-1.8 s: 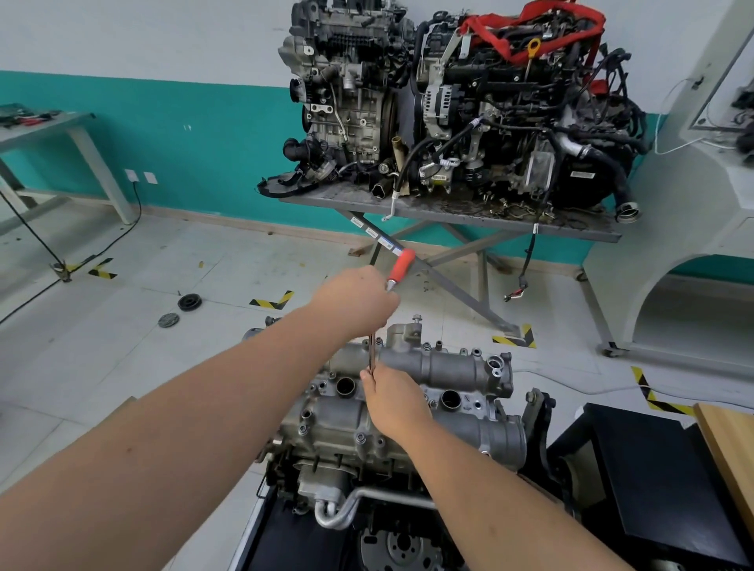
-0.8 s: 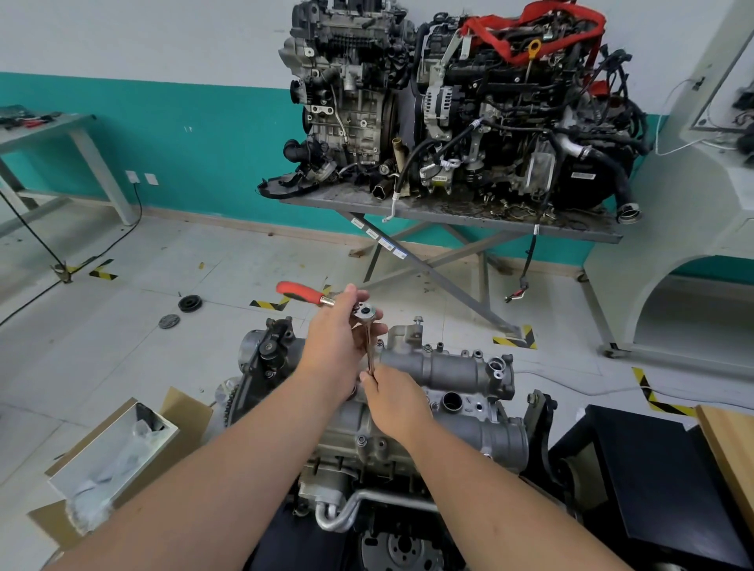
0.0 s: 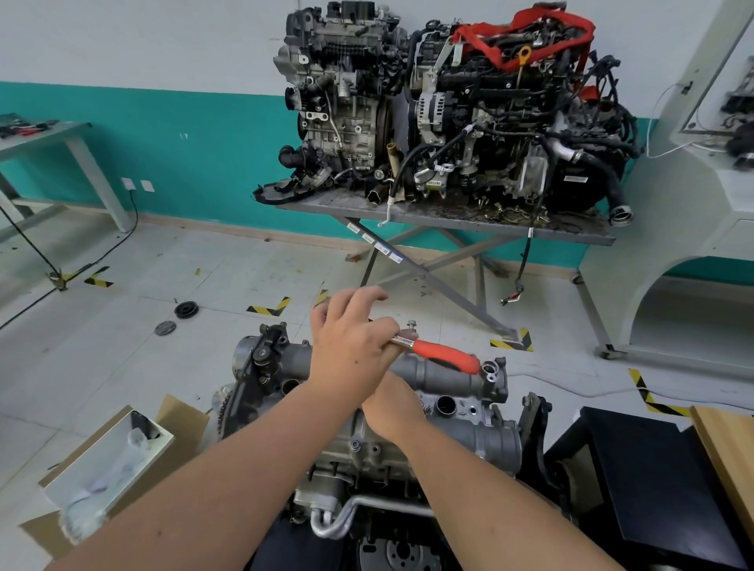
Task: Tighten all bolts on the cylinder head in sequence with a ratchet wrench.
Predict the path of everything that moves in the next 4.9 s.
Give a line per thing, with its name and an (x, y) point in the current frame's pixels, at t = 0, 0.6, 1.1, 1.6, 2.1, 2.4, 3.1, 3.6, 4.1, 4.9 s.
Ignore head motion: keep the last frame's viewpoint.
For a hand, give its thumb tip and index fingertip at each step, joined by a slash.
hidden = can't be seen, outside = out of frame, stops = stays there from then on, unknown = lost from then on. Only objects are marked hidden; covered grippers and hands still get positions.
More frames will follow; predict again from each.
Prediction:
red-handled ratchet wrench with extension bar: (409, 344) (341, 300) (407, 330) (345, 332) (383, 296) (417, 337) (326, 313) (397, 305) (384, 365) (388, 300)
left hand: (401, 329)/(383, 345) (369, 298)/(380, 307) (394, 323)/(378, 326) (366, 297)/(388, 291) (381, 313)/(381, 325) (407, 328)/(390, 330) (356, 295)/(385, 311) (385, 313)/(383, 323) (413, 330)/(399, 336) (382, 317)/(384, 329)
right hand: (369, 383)/(366, 395) (361, 377)/(365, 399) (358, 378)/(362, 397) (368, 379)/(365, 392) (356, 378)/(359, 396) (363, 382)/(367, 402) (361, 378)/(368, 400) (356, 379)/(364, 400) (379, 368)/(367, 375) (357, 378)/(361, 398)

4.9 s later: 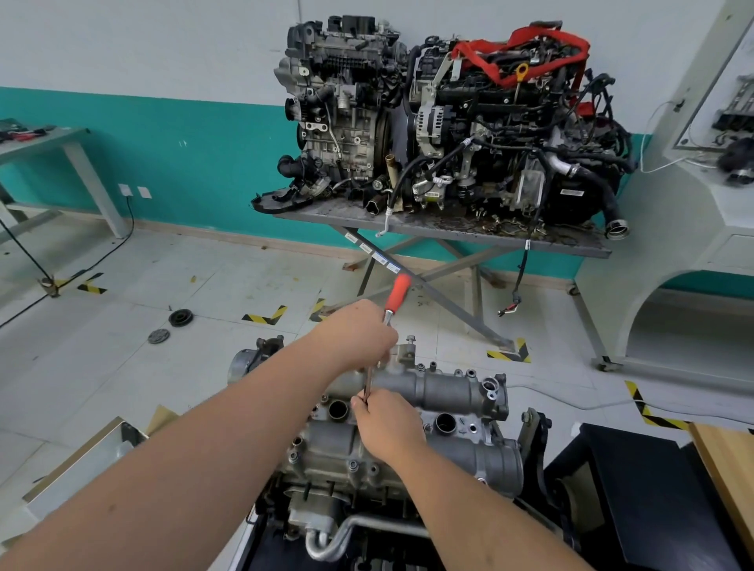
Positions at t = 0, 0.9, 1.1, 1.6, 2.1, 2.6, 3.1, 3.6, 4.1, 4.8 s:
red-handled ratchet wrench with extension bar: (388, 316) (329, 348) (319, 317) (402, 330) (353, 376) (339, 310) (413, 362) (334, 352) (379, 311) (355, 358)
left hand: (383, 334)/(384, 346) (347, 310)/(377, 302) (341, 305)/(368, 320) (398, 331)/(378, 333) (384, 342)/(388, 330) (365, 313)/(370, 324) (406, 351)/(385, 351) (353, 314)/(379, 311) (387, 325)/(388, 335) (378, 325)/(392, 313)

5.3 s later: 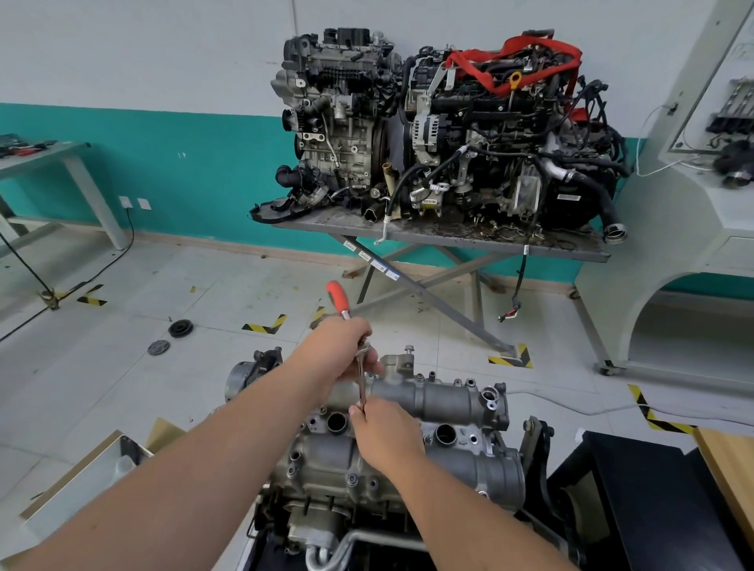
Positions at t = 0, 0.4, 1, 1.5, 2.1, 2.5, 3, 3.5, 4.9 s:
red-handled ratchet wrench with extension bar: (346, 316) (406, 356) (329, 358) (390, 335) (354, 384) (342, 330) (411, 366) (355, 376) (386, 396)
left hand: (364, 329)/(367, 336) (385, 350)/(379, 355) (353, 328)/(380, 331) (382, 336)/(375, 343) (374, 347)/(392, 336) (370, 336)/(376, 345) (403, 354)/(386, 359) (375, 340)/(389, 326) (412, 371)/(407, 367)

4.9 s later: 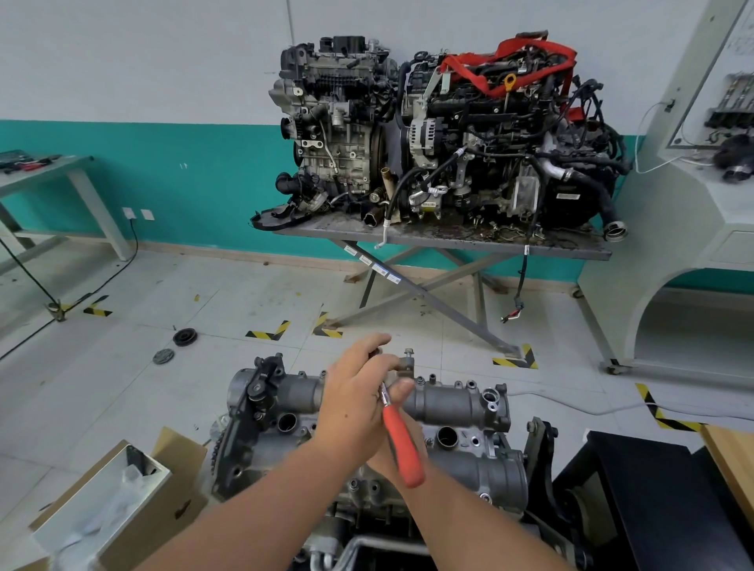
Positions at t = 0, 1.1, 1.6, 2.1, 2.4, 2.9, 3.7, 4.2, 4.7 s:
red-handled ratchet wrench with extension bar: (385, 399) (399, 341) (379, 376) (344, 322) (384, 324) (394, 380) (329, 324) (407, 353) (369, 376)
left hand: (409, 374)/(405, 369) (375, 342)/(377, 346) (395, 353)/(398, 343) (362, 327)/(375, 341) (379, 338)/(373, 351) (384, 362)/(370, 372) (350, 324)/(363, 336) (391, 352)/(383, 351) (391, 361)/(383, 355)
right hand: (342, 403)/(356, 413) (353, 409)/(358, 425) (360, 393)/(354, 401) (356, 408)/(363, 430) (355, 410)/(367, 436) (355, 412)/(362, 429) (354, 408)/(364, 432) (353, 408)/(360, 425) (357, 410)/(355, 418)

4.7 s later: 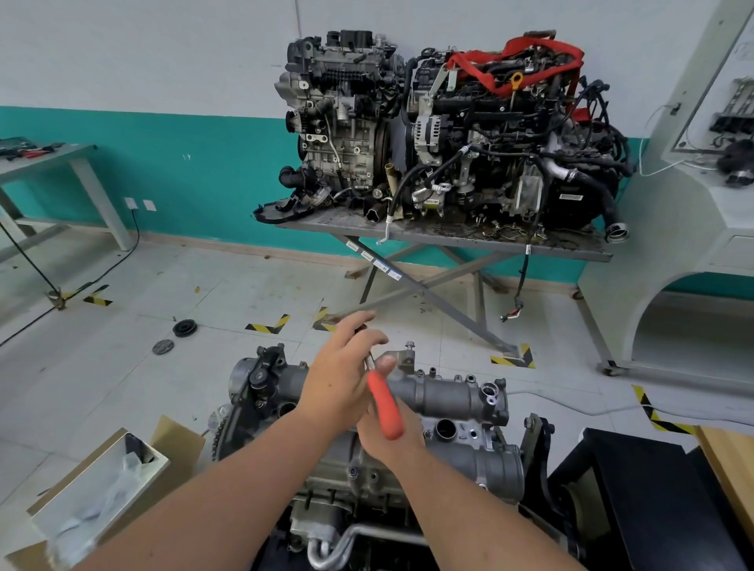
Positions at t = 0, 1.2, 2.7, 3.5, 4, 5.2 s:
red-handled ratchet wrench with extension bar: (371, 367) (417, 359) (409, 333) (346, 372) (359, 315) (343, 318)
left hand: (394, 352)/(385, 347) (396, 352)/(387, 358) (398, 330)/(388, 335) (365, 324)/(383, 322) (376, 325)/(376, 339) (364, 330)/(368, 338)
right hand: (358, 401)/(355, 409) (362, 406)/(369, 425) (356, 400)/(361, 418) (362, 404)/(365, 426) stops

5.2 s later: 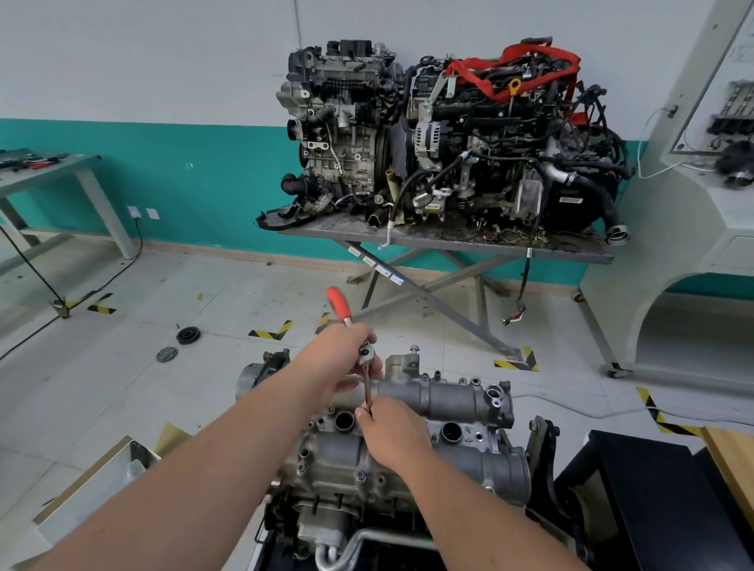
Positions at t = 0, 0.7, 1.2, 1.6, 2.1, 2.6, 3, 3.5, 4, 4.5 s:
red-handled ratchet wrench with extension bar: (349, 323) (367, 372) (335, 326) (383, 329) (401, 363) (341, 347) (355, 319) (396, 358) (333, 353) (363, 318)
left hand: (369, 334)/(374, 341) (388, 349)/(399, 340) (358, 325)/(371, 339) (383, 333)/(373, 347) (394, 355)/(373, 364) (360, 326)/(380, 317) (373, 332)/(377, 341) (387, 357)/(371, 357) (360, 328)/(382, 323) (372, 335)/(374, 349)

